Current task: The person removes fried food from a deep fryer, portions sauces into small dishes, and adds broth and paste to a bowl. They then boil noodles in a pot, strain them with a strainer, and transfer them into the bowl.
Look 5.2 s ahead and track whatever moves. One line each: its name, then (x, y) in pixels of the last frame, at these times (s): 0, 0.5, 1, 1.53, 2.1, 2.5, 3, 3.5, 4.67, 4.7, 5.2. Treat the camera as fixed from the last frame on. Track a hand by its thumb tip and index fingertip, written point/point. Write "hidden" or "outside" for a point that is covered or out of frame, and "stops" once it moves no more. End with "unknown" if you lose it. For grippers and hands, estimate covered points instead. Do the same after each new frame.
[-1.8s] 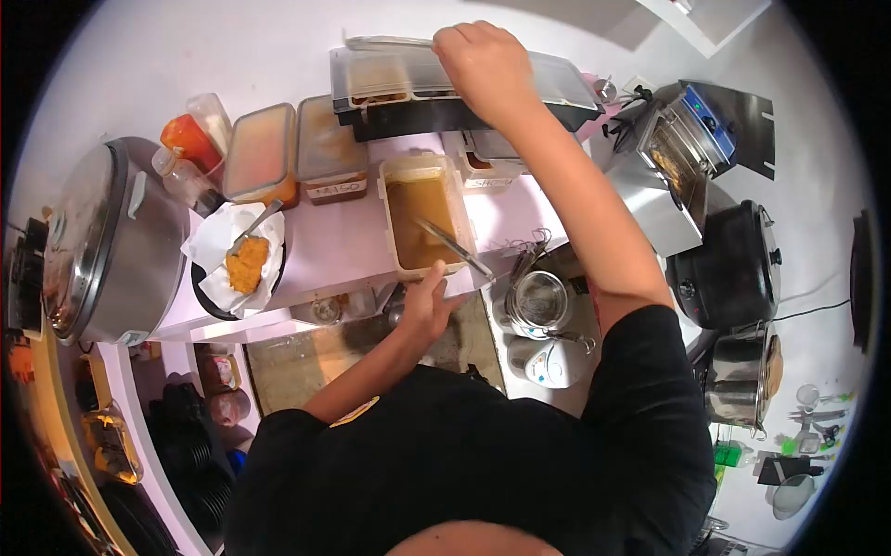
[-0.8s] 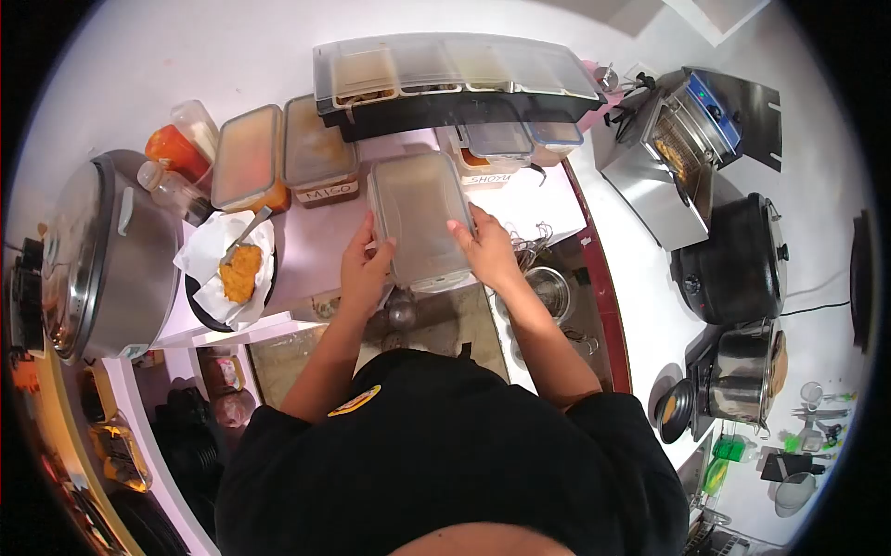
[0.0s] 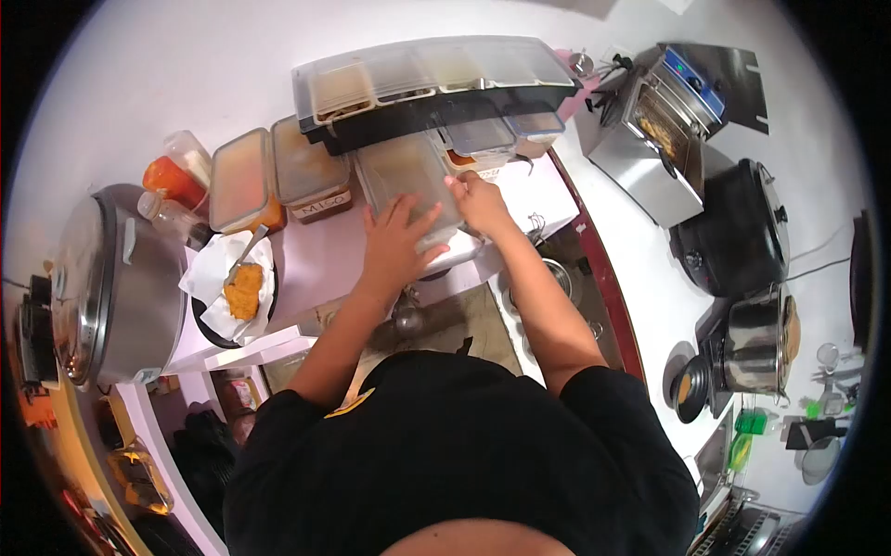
rectangular plastic sauce tub: (414, 206) (396, 164) stops
translucent plastic tub lid: (408, 188) (396, 148) (389, 155) stops
black bowl: (691, 388) (691, 388) (691, 382) (479, 261) (385, 231) stops
long clear condiment caddy lid: (434, 69) (434, 69) (434, 69) (436, 69) (429, 36) (416, 30) (412, 32) (408, 33) stops
metal spoon: hidden hidden hidden hidden (323, 102) (343, 101) (332, 101) (329, 93) (339, 89) (339, 92) (362, 94)
left hand: (445, 248)/(438, 207) (407, 175)/(409, 149) (510, 219)/(512, 206) (348, 102)/(345, 82) (326, 41)/(322, 42) (324, 29)/(318, 33) stops
right hand: (453, 179)/(465, 183) (542, 312)/(541, 303) (688, 407)/(684, 402) (523, 286)/(518, 278) (364, 121)/(372, 113) (359, 102)/(354, 94) (371, 81)/(350, 79) (374, 84)/(353, 78) (372, 78)/(361, 75) (371, 79)/(361, 77) (402, 74)/(390, 78)

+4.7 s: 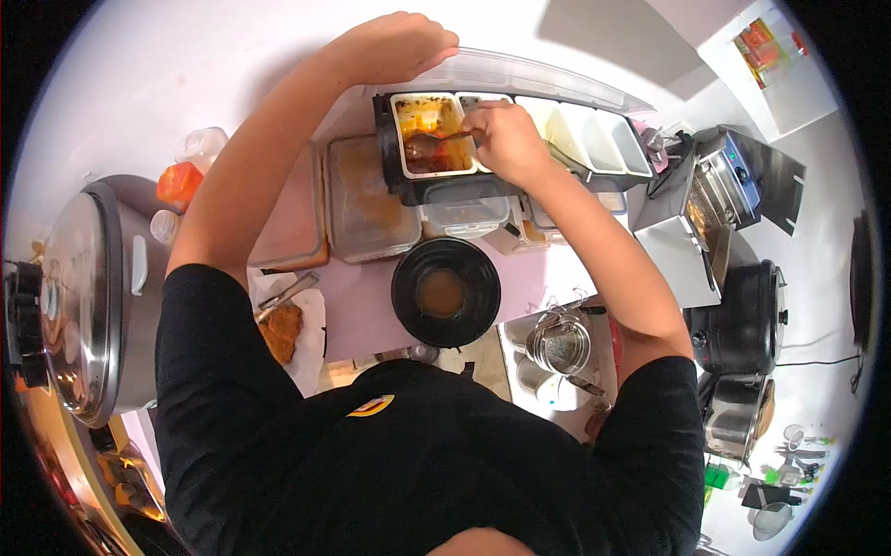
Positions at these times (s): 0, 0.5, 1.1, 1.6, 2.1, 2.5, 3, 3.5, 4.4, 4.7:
long clear condiment caddy lid: (519, 72) (522, 72) (526, 75) (528, 80) (520, 118) (518, 128) (513, 120) (523, 136) (556, 145) (556, 145)
metal spoon: (441, 139) (463, 145) (467, 136) (495, 147) (484, 298) (478, 304) (497, 241) hidden hidden hidden
right hand: (483, 135)/(470, 126) (514, 135)/(499, 134) (519, 129)/(507, 124) (552, 157)/(543, 148) (528, 332)/(520, 313) (514, 341)/(510, 324) (539, 270)/(537, 260) (471, 219)/(486, 202) (726, 347)/(726, 345) (703, 241)/(703, 232)

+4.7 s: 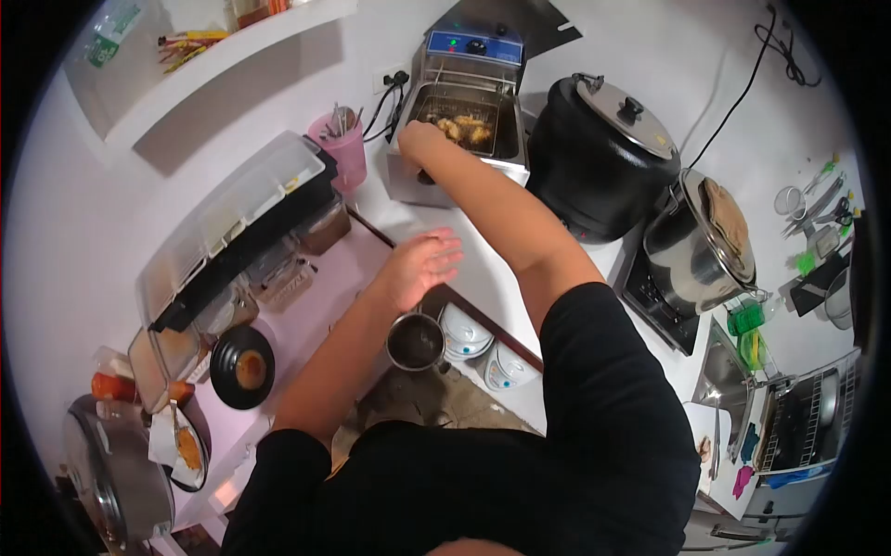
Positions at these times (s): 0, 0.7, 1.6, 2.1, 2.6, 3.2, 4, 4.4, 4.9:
steel stockpot lid: (720, 229) (720, 229) (720, 229) (735, 242) (719, 206) (738, 192) (743, 183) (745, 184) (749, 192)
brown cloth: (727, 217) (727, 217) (727, 217) (738, 228) (716, 183) (733, 166) (737, 159) (741, 162) (747, 171)
noodle strainer with wooden handle: hidden hidden hidden hidden (755, 274) (744, 264) (776, 269) (787, 267) (781, 259)
left hand: (437, 233)/(445, 229) (455, 165)/(458, 171) (452, 188)/(462, 187) (747, 233)/(757, 225) (736, 193)/(742, 188) (754, 175)/(760, 162) (755, 165)/(762, 150) (758, 167)/(765, 153) (764, 175)/(770, 160)
right hand: (412, 150)/(411, 141) (499, 82)/(502, 76) (492, 130)/(488, 119) (731, 332)/(738, 329) (775, 274)/(779, 280) (796, 255)/(794, 275) (816, 309)/(808, 331) (826, 323)/(815, 342) (828, 300)/(820, 312)

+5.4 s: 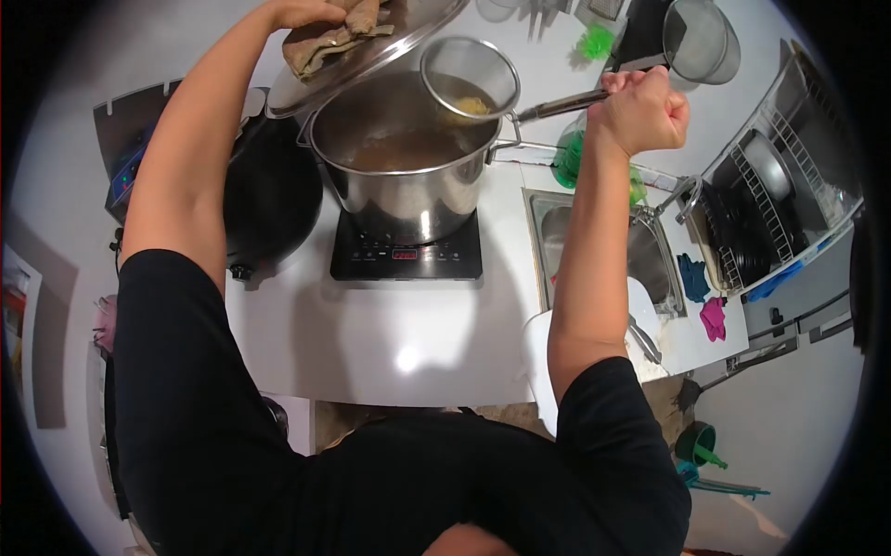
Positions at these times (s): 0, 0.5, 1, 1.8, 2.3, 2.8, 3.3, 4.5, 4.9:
black bowl: (177, 508) (177, 508) (177, 508) (177, 508) (177, 508) (180, 522) (187, 488) (299, 399) (337, 367)
steel stockpot lid: (369, 50) (378, 51) (415, 120) (405, 137) stops
brown cloth: (336, 36) (346, 34) (399, 96) (404, 112) stops
noodle strainer with wooden handle: (471, 79) (487, 91) (593, 217) (605, 250) (604, 207) (602, 248) (583, 260) (565, 321) (295, 434)
left hand: (340, 17)/outside (352, 17)/outside (410, 88)/(424, 57) (370, 125)/(360, 83) (196, 537)/(202, 533) (195, 535)/(200, 537) (190, 523)/(192, 514) (274, 433)/(278, 421) (294, 391)/(310, 387)
right hand: (649, 65)/(648, 103) (688, 89)/(687, 117) (685, 155)/(681, 177) (671, 170)/(677, 188) (682, 141)/(687, 155) (713, 194)/(712, 220) (679, 230)/(678, 262) (660, 381)/(654, 414) outside

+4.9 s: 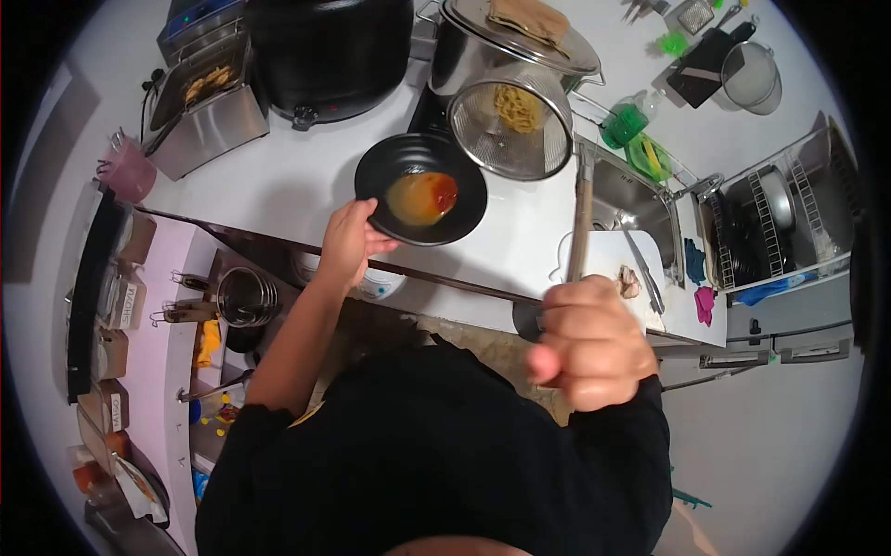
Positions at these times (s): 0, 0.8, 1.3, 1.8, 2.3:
black bowl: (420, 189) (370, 153) (363, 123) (373, 113) (382, 120)
noodle strainer with wooden handle: (511, 125) (377, 58) (364, 27) (347, 42) (389, 43)
left hand: (369, 199)/(382, 205) (314, 165)/(341, 172) (300, 139)/(328, 145) (308, 127)/(337, 134) (323, 139)/(348, 145)
right hand: (535, 342)/(591, 365) (408, 342)/(415, 339) (434, 329)/(419, 316) (439, 325)/(429, 314) (452, 300)/(452, 298)

